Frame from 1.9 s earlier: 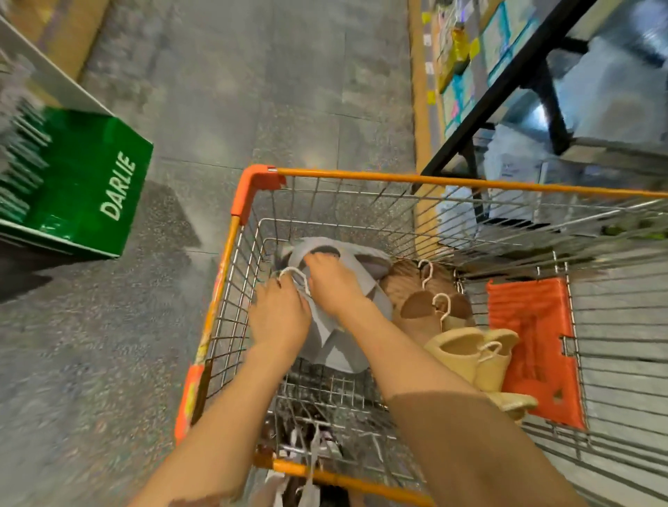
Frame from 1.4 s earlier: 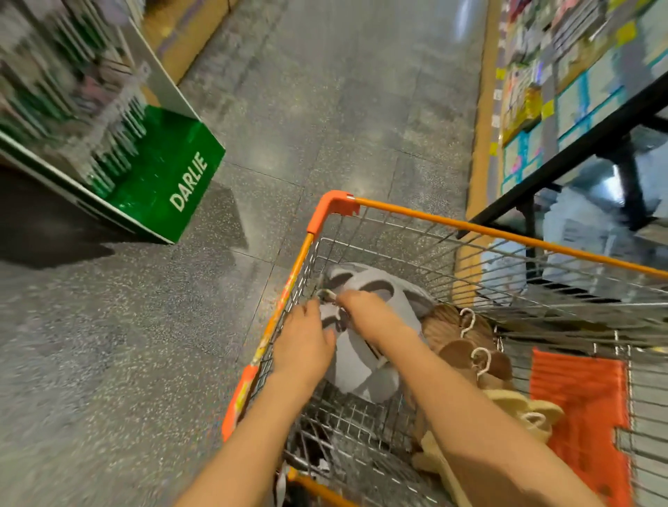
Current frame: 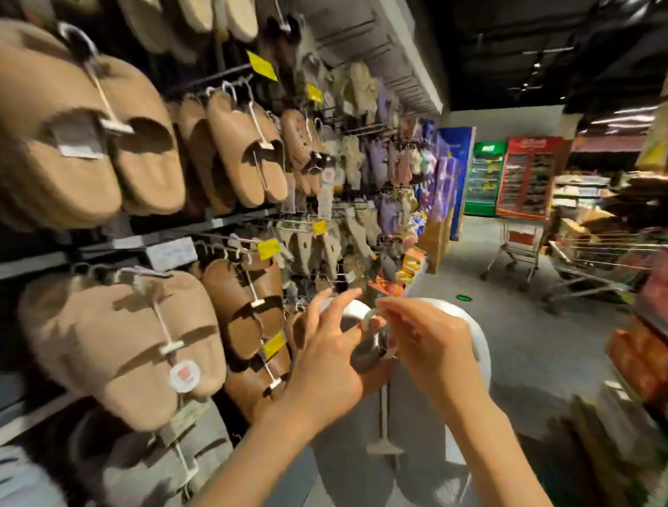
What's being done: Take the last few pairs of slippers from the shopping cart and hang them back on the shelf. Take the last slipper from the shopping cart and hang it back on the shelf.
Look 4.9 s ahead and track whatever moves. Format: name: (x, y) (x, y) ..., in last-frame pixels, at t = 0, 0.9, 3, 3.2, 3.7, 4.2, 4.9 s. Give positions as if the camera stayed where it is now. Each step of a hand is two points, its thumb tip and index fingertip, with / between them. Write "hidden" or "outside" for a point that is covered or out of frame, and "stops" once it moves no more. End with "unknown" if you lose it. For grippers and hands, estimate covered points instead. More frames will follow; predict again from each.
pair of light gray slippers: (397, 413) (142, 375) outside stops
left hand: (392, 358)/(383, 326) (130, 319)/(104, 290) outside (125, 379)/(125, 362) (543, 435)/(542, 405) outside unknown
right hand: (387, 326)/(374, 299) (108, 276)/(91, 271) outside (123, 340)/(118, 325) (586, 446)/(589, 431) unknown

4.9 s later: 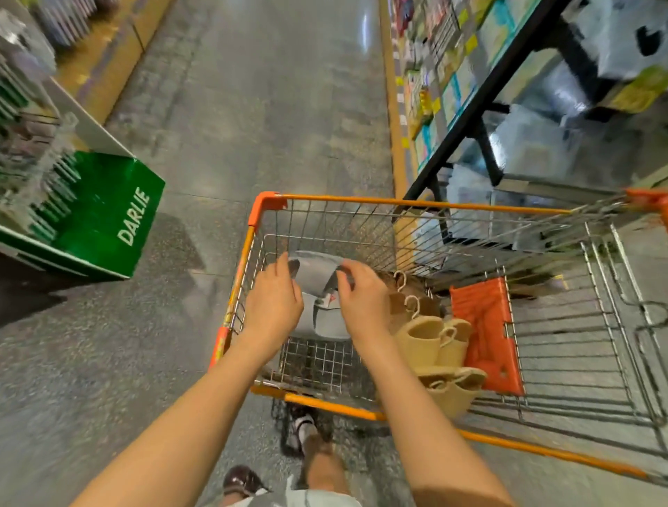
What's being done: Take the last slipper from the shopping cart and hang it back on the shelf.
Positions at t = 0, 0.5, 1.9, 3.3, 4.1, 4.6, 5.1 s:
pair of light gray slippers: (316, 298) (317, 286) (295, 261) hidden hidden hidden hidden
left hand: (291, 280)/(284, 251) (286, 280)/(276, 260) (308, 261)/(295, 213) unknown
right hand: (341, 270)/(340, 262) (313, 274)/(312, 268) (293, 236)/(281, 233) unknown

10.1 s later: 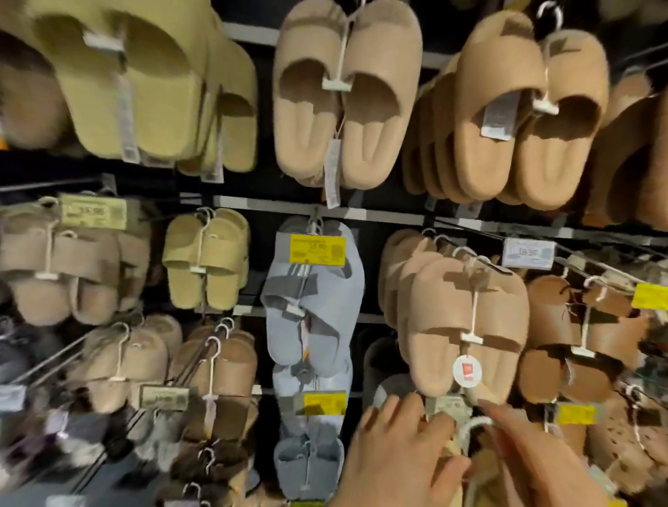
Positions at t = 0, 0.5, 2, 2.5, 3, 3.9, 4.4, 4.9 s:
pair of yellow slippers: (464, 476) (262, 434) (185, 266) (188, 253) (174, 223) stops
left hand: (474, 477)/(446, 435) (255, 379)/(263, 344) unknown

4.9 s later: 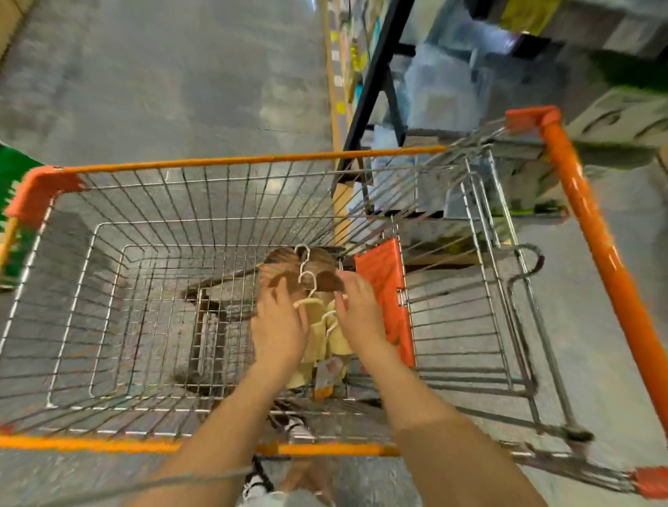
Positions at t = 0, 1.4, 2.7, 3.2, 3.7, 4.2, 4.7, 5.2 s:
pair of yellow slippers: (318, 340) outside hidden hidden hidden hidden hidden hidden

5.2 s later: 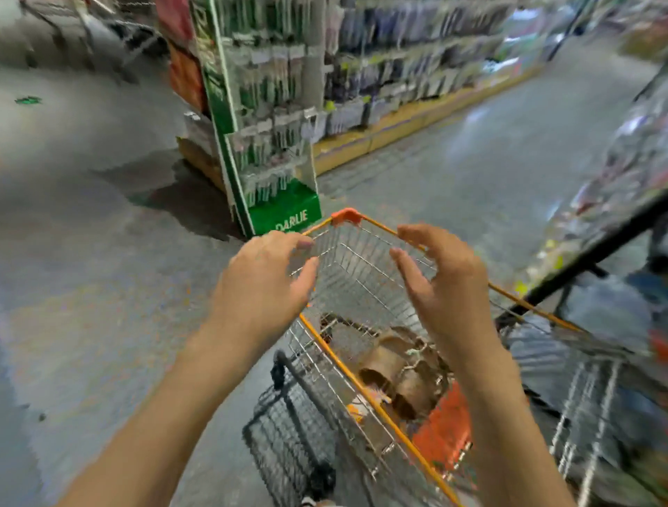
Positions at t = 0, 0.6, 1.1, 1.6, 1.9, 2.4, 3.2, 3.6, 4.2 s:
pair of brown slippers: (395, 378) (395, 378) (395, 378) (396, 363) (389, 376) (394, 361) (193, 244) outside outside
left hand: (316, 255)/(310, 244) (430, 286)/(431, 281) (413, 329)/(410, 324) (400, 347)/(398, 341) (397, 359)/(400, 349) (395, 359)/(406, 343) (195, 254)/(196, 216) outside outside
right hand: (394, 249)/(396, 231) (458, 303)/(459, 295) (445, 332)/(452, 327) (422, 351)/(426, 345) (421, 352)/(428, 347) (415, 347)/(408, 345) (194, 163)/(182, 167) outside unknown

